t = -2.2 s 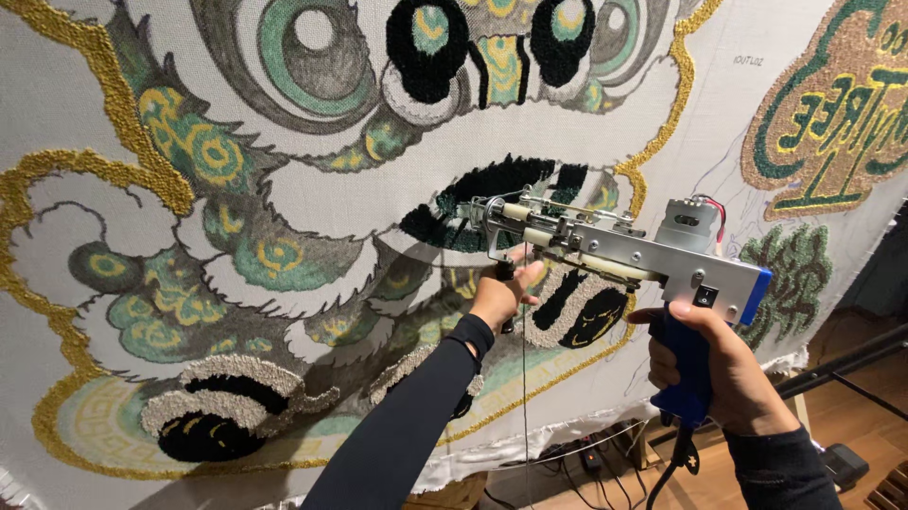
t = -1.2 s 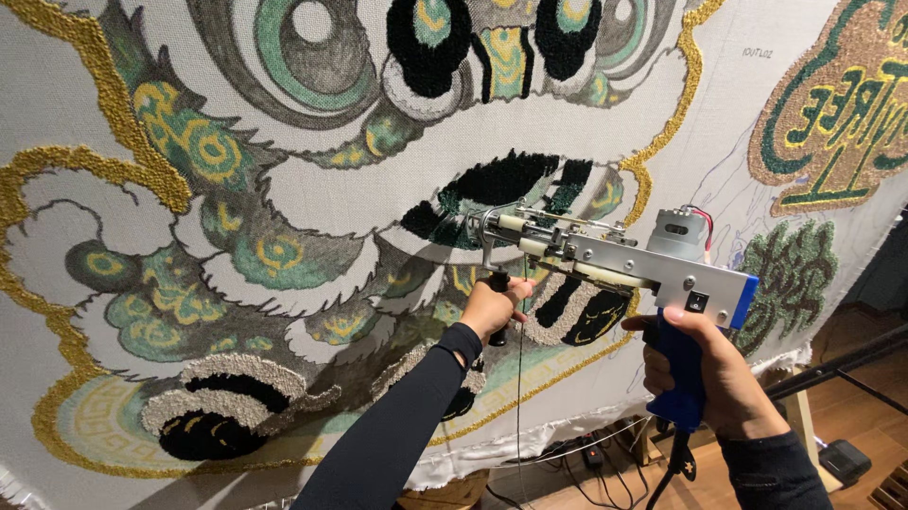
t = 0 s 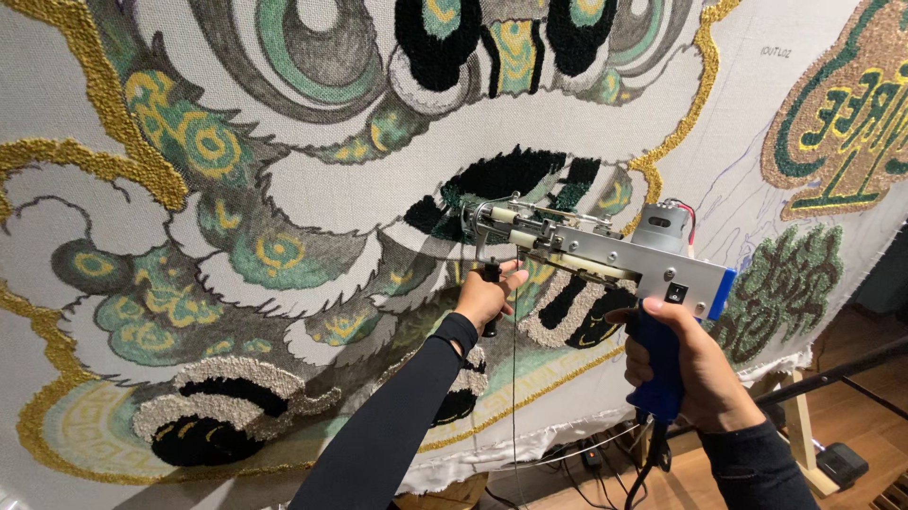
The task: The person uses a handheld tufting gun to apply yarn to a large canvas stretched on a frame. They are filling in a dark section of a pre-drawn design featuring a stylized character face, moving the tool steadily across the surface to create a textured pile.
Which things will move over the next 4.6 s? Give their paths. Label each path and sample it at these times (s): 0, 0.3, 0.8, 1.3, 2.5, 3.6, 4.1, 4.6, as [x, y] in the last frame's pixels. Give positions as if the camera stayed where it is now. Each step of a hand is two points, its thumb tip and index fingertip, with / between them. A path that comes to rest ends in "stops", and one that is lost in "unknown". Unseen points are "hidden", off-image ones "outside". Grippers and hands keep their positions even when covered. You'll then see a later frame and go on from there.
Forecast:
silver tufting gun with blue handle: [624, 259] [596, 258] [585, 250] [590, 244] [603, 238] [670, 264] [639, 267] [600, 251]
left hand: [524, 276]/[519, 263] [513, 266]/[507, 257] [504, 257]/[501, 253] [506, 251]/[500, 246] [514, 245]/[507, 235] [555, 278]/[552, 277] [535, 281]/[534, 278] [516, 264]/[512, 261]
right hand: [651, 302]/[609, 322] [609, 306]/[589, 316] [591, 294]/[583, 314] [599, 285]/[580, 307] [613, 281]/[584, 302] [711, 317]/[662, 333] [674, 311]/[631, 331] [614, 295]/[588, 315]

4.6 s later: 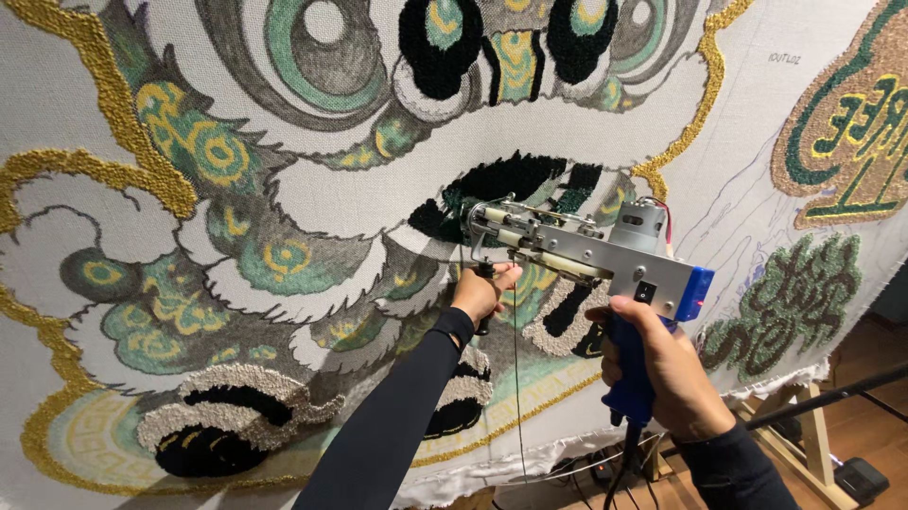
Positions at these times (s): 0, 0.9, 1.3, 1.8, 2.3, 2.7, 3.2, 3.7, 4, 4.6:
silver tufting gun with blue handle: [604, 258] [596, 246] [605, 249] [661, 264] [673, 277] [651, 274] [634, 270] [597, 257] [595, 253] [606, 249]
left hand: [520, 270]/[516, 268] [510, 252]/[508, 250] [520, 255]/[514, 248] [544, 271]/[547, 275] [553, 287]/[551, 278] [543, 287]/[541, 283] [535, 283]/[532, 276] [511, 268]/[509, 265] [510, 261]/[508, 260] [512, 252]/[511, 253]
right hand: [619, 302]/[592, 322] [602, 286]/[587, 313] [613, 291]/[582, 312] [696, 309]/[650, 327] [711, 323]/[676, 353] [686, 319]/[641, 339] [663, 314]/[620, 335] [604, 299]/[585, 321] [600, 295]/[589, 321] [613, 290]/[589, 318]

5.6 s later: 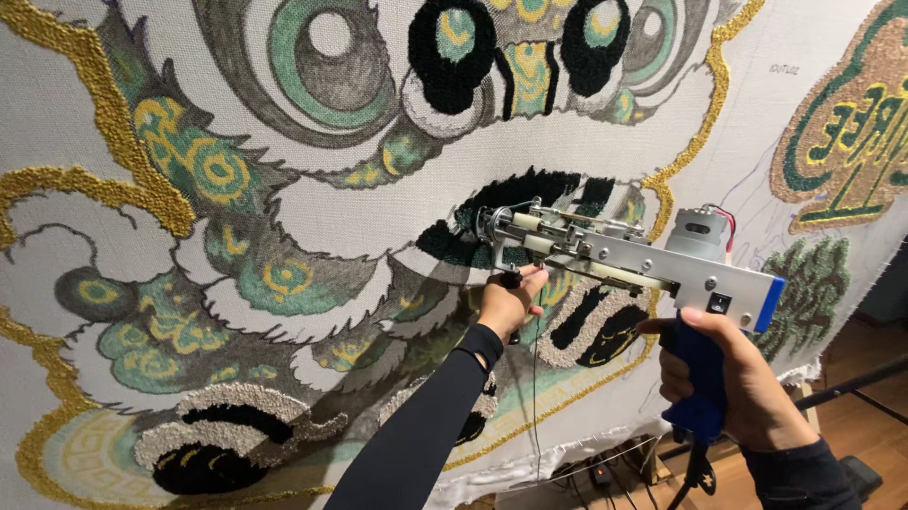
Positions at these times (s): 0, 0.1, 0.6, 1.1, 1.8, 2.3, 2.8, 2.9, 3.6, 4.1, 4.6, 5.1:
silver tufting gun with blue handle: [657, 266] [665, 271] [699, 283] [665, 286] [632, 275] [604, 265] [609, 261] [609, 261] [617, 260] [676, 277] [686, 285] [653, 284]
left hand: [544, 277]/[539, 269] [549, 280]/[548, 276] [562, 291]/[558, 291] [553, 296]/[548, 291] [537, 289]/[531, 282] [512, 276]/[508, 274] [508, 269]/[511, 268] [513, 266]/[512, 267] [520, 267]/[515, 263] [551, 278]/[554, 279] [565, 294]/[560, 289] [547, 296]/[536, 288]
right hand: [690, 314]/[641, 331] [704, 319]/[652, 337] [745, 336]/[690, 352] [703, 334]/[651, 350] [662, 318]/[625, 340] [618, 310]/[605, 336] [621, 305]/[600, 334] [621, 304]/[597, 333] [632, 304]/[594, 325] [718, 321]/[668, 333] [732, 332]/[697, 358] [690, 327]/[643, 345]

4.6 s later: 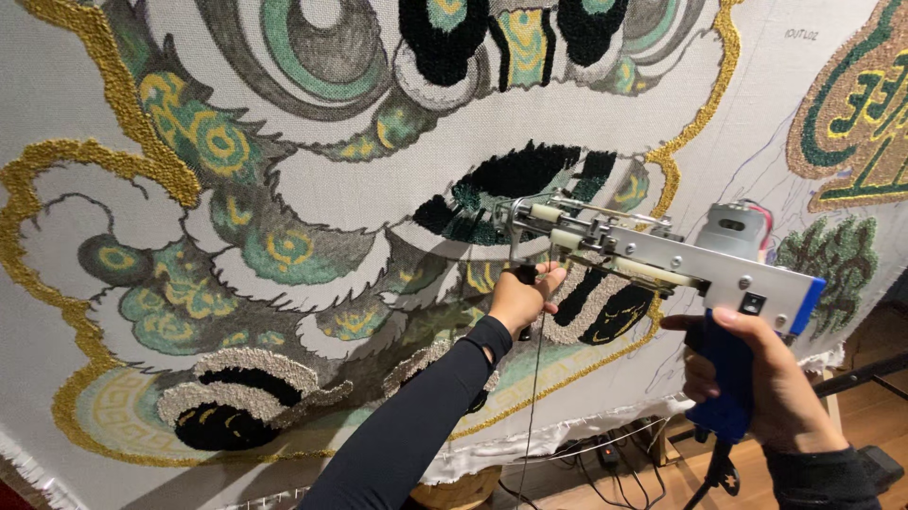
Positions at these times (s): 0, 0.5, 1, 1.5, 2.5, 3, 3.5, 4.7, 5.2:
silver tufting gun with blue handle: [684, 264] [648, 261] [635, 258] [595, 248] [604, 235] [641, 244] [682, 258] [690, 265] [659, 269]
left hand: [561, 272]/[557, 267] [543, 274]/[534, 266] [535, 271]/[529, 265] [518, 256]/[515, 257] [518, 239]/[514, 234] [535, 251]/[536, 246] [553, 274]/[550, 276] [472, 215]/[472, 198] [467, 195]/[465, 194]
right hand: [725, 311]/[690, 338] [680, 304]/[633, 323] [662, 300]/[618, 318] [602, 293]/[582, 309] [605, 278]/[584, 305] [664, 286]/[618, 301] [718, 313]/[659, 320] [731, 317]/[667, 325] [696, 318]/[643, 328]

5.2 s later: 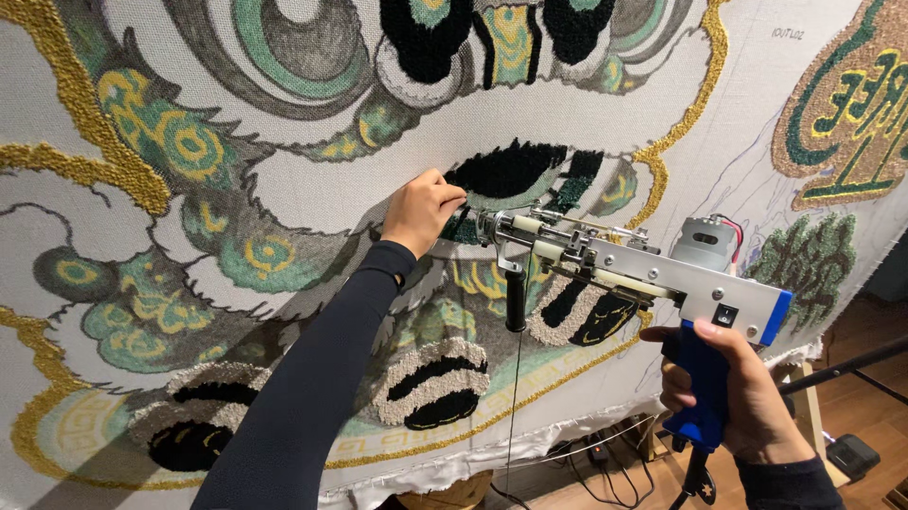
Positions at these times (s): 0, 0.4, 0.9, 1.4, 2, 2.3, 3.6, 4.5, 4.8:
silver tufting gun with blue handle: [663, 273] [648, 266] [646, 266] [642, 266] [640, 268] [640, 269] [628, 262] [591, 260] [589, 260]
left hand: [462, 198]/[460, 197] [460, 199]/[460, 196] [458, 211]/[460, 207] [457, 211]/[457, 209] [458, 211]/[457, 209] [457, 211]/[457, 209] [463, 221]/[456, 225] [475, 257]/[466, 269] [472, 257]/[461, 268]
right hand: [703, 324]/[646, 334] [691, 315]/[643, 330] [687, 313]/[633, 325] [680, 312]/[629, 324] [678, 314]/[627, 327] [679, 315]/[643, 339] [660, 312]/[623, 327] [598, 309]/[579, 326] [594, 306]/[578, 329]

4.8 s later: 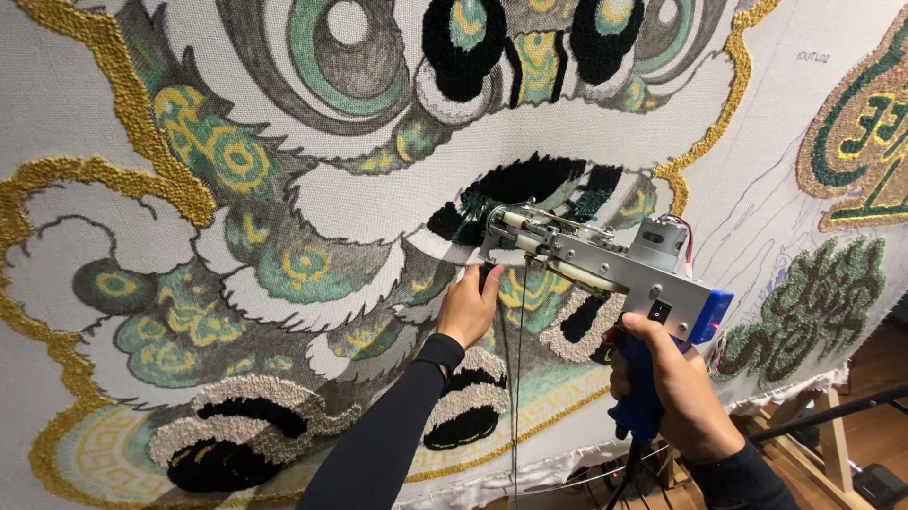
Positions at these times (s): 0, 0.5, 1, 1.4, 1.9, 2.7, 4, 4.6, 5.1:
silver tufting gun with blue handle: [620, 273] [620, 268] [621, 262] [627, 259] [630, 257] [723, 274] [692, 283] [674, 277] [641, 272]
left hand: [500, 270]/[486, 281] [500, 265]/[486, 285] [501, 259]/[489, 279] [505, 254]/[491, 274] [506, 254]/[494, 279] [584, 288]/[581, 283] [571, 300]/[573, 304] [561, 296]/[561, 301] [550, 289]/[544, 287]
right hand: [629, 319]/[611, 342] [631, 314]/[607, 337] [633, 307]/[615, 332] [640, 304]/[613, 331] [644, 302]/[613, 326] [770, 333]/[707, 341] [735, 334]/[704, 359] [716, 323]/[665, 338] [673, 320]/[645, 339]

